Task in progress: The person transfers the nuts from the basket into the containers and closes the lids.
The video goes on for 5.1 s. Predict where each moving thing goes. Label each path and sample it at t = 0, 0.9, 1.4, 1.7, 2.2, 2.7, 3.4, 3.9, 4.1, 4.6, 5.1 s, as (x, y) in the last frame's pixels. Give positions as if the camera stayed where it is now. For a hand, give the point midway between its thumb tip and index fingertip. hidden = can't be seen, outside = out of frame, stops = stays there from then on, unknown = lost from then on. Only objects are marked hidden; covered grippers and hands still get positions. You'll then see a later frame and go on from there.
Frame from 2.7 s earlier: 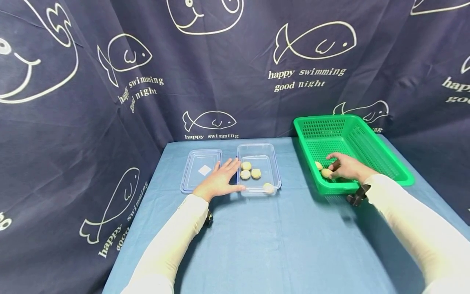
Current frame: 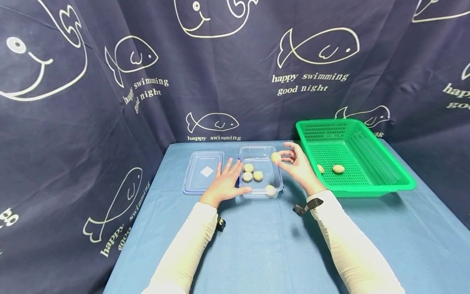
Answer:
round tan nut: (276, 158) (266, 165) (260, 184) stops
right hand: (285, 153) (274, 161) (273, 162) (278, 156) (307, 133) (340, 123) (357, 131) (346, 144) (346, 148) (341, 151) (345, 160)

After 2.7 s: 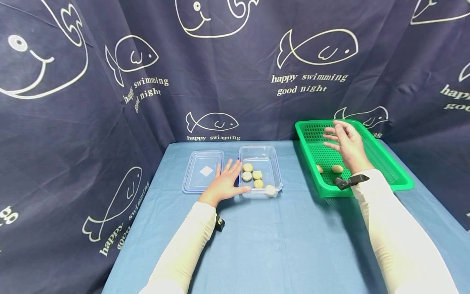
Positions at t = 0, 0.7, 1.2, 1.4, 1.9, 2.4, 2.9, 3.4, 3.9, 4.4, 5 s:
round tan nut: (337, 169) (337, 169) (337, 169) (337, 169) (337, 169) (337, 169) (337, 169) (348, 179) (343, 170) (333, 160) (327, 154)
right hand: (339, 123) (356, 132) (345, 145) (345, 148) (340, 151) (343, 161) (345, 171) (346, 174) (343, 161) (337, 154) (331, 146)

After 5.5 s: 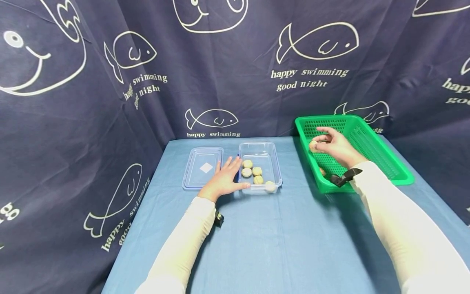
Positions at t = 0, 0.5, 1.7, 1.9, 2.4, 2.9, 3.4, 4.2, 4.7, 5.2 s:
round tan nut: (314, 146) (301, 144) (267, 156) (263, 159) (254, 166) (252, 184) stops
right hand: (319, 136) (306, 134) (272, 148) (268, 150) (257, 157) (259, 154) (287, 136) (330, 128) (337, 132) (330, 151)

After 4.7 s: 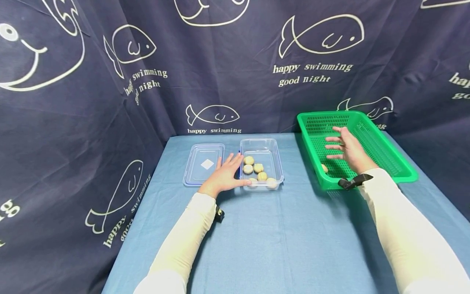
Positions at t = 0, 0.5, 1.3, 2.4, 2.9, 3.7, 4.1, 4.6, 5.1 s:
round tan nut: (325, 168) (325, 168) (325, 168) (325, 168) (324, 162) (322, 151) (319, 144) (310, 141) (297, 141)
right hand: (340, 128) (333, 148) (327, 154) (325, 163) (326, 157) (326, 146) (324, 140) (313, 139) (299, 139)

